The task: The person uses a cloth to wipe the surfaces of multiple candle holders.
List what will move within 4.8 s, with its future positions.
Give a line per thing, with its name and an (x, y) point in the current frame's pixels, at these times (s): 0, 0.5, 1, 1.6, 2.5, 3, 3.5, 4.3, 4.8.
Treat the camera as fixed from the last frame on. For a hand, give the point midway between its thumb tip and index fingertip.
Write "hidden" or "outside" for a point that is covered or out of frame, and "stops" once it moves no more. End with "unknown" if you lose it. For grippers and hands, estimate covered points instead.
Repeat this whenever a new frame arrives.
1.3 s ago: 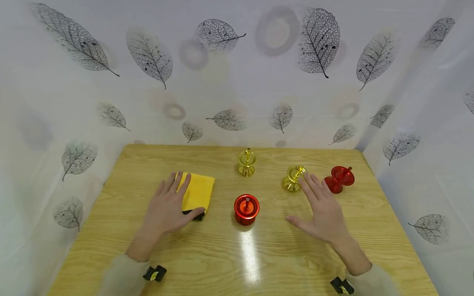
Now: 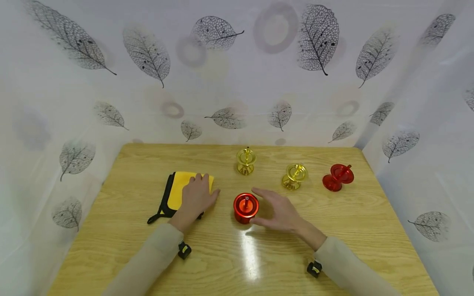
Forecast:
yellow cloth with black trim: (185, 194) (185, 194) (185, 194) (185, 195) (194, 197) (204, 201) (220, 202) (231, 206) (232, 207)
red candle holder: (246, 207) (246, 207) (244, 207) (245, 207) (254, 202) (264, 196) (265, 196) (263, 199) (261, 201)
left hand: (212, 184) (212, 183) (209, 183) (206, 185) (204, 185) (210, 186) (223, 188) (244, 201) (246, 204)
right hand: (251, 205) (248, 206) (244, 206) (244, 207) (251, 202) (259, 196) (261, 196) (257, 200) (255, 204)

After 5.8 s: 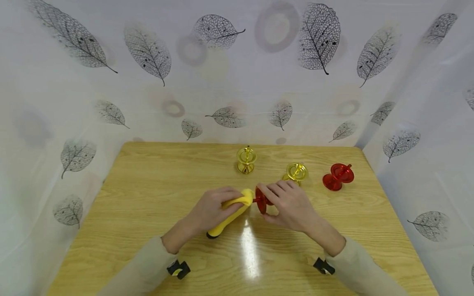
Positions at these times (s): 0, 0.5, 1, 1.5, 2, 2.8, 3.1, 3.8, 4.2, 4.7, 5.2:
yellow cloth with black trim: (232, 210) (236, 207) (232, 210) (236, 206) (229, 206) (234, 204) (236, 196) (236, 210) (235, 212) (235, 214) (233, 217)
left hand: (244, 204) (249, 203) (243, 201) (248, 201) (237, 191) (241, 192) (246, 200) (249, 203) (247, 203) (247, 199) (245, 200)
right hand: (259, 202) (253, 202) (259, 200) (252, 202) (251, 200) (254, 194) stops

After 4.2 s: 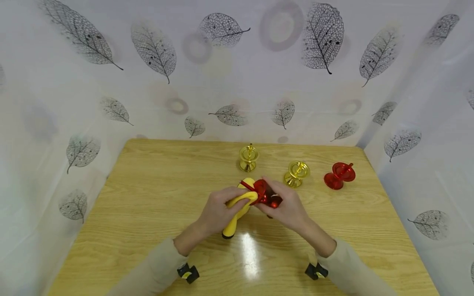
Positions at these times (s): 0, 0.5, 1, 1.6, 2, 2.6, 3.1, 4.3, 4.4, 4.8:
yellow cloth with black trim: (238, 208) (238, 210) (237, 213) (240, 217) (234, 215) (230, 206) (230, 207) (226, 210) (228, 208) (233, 206)
red candle holder: (264, 194) (262, 192) (260, 193) (261, 193) (261, 194) (258, 206) (260, 203) (266, 200) (266, 200) (261, 203)
left hand: (251, 199) (250, 196) (248, 196) (250, 195) (242, 195) (245, 196) (244, 200) (236, 196) (237, 196) (248, 200)
right hand: (258, 192) (257, 189) (255, 190) (256, 191) (258, 191) (254, 203) (257, 201) (262, 198) (261, 198) (256, 199)

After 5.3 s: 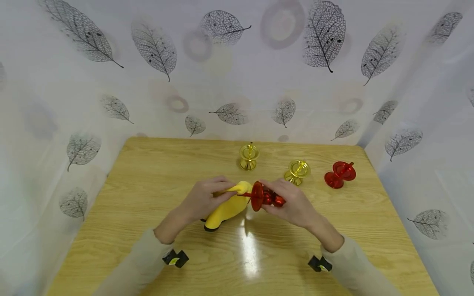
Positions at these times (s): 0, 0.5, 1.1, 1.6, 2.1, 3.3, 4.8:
yellow cloth with black trim: (228, 206) (234, 204) (236, 201) (238, 203) (238, 202) (239, 201) (234, 201)
red candle holder: (265, 197) (266, 190) (265, 187) (263, 189) (263, 190) (259, 188) (270, 182)
left hand: (237, 193) (244, 189) (247, 188) (248, 187) (246, 187) (241, 188) (234, 187)
right hand: (262, 194) (261, 187) (262, 185) (260, 186) (259, 186) (260, 183) (268, 183)

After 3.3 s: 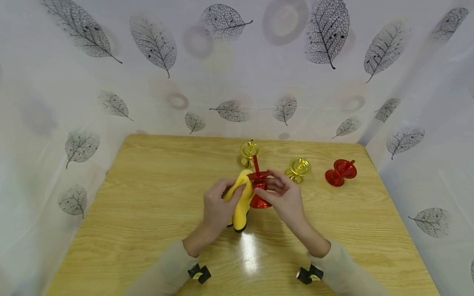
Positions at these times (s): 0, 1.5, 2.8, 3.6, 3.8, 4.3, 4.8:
red candle holder: (260, 187) (271, 180) (263, 209) (264, 210) (262, 213) (264, 205) (260, 209)
left hand: (242, 186) (234, 185) (246, 194) (250, 198) (251, 202) (250, 210) (249, 206)
right hand: (261, 181) (269, 181) (261, 210) (263, 212) (263, 216) (261, 209) (258, 211)

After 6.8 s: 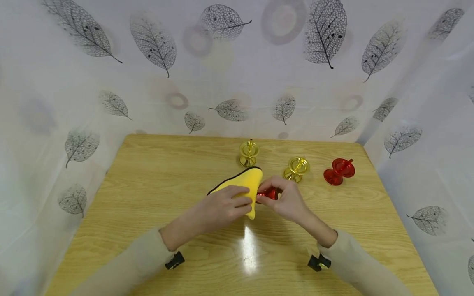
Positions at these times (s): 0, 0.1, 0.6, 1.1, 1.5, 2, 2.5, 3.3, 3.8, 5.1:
yellow cloth with black trim: (240, 189) (241, 189) (237, 201) (226, 190) (230, 197) (248, 203) (244, 197) stops
red candle holder: (264, 196) (265, 195) (259, 201) (266, 192) (273, 178) (267, 173) (259, 177) (256, 180) (258, 180) (262, 182)
left hand: (246, 208) (247, 208) (246, 198) (229, 175) (227, 179) (242, 184) (241, 177) (245, 178) (245, 180) (251, 183)
right hand: (257, 196) (257, 196) (256, 203) (270, 191) (275, 174) (270, 169) (262, 176) (257, 181) (259, 180) (261, 184)

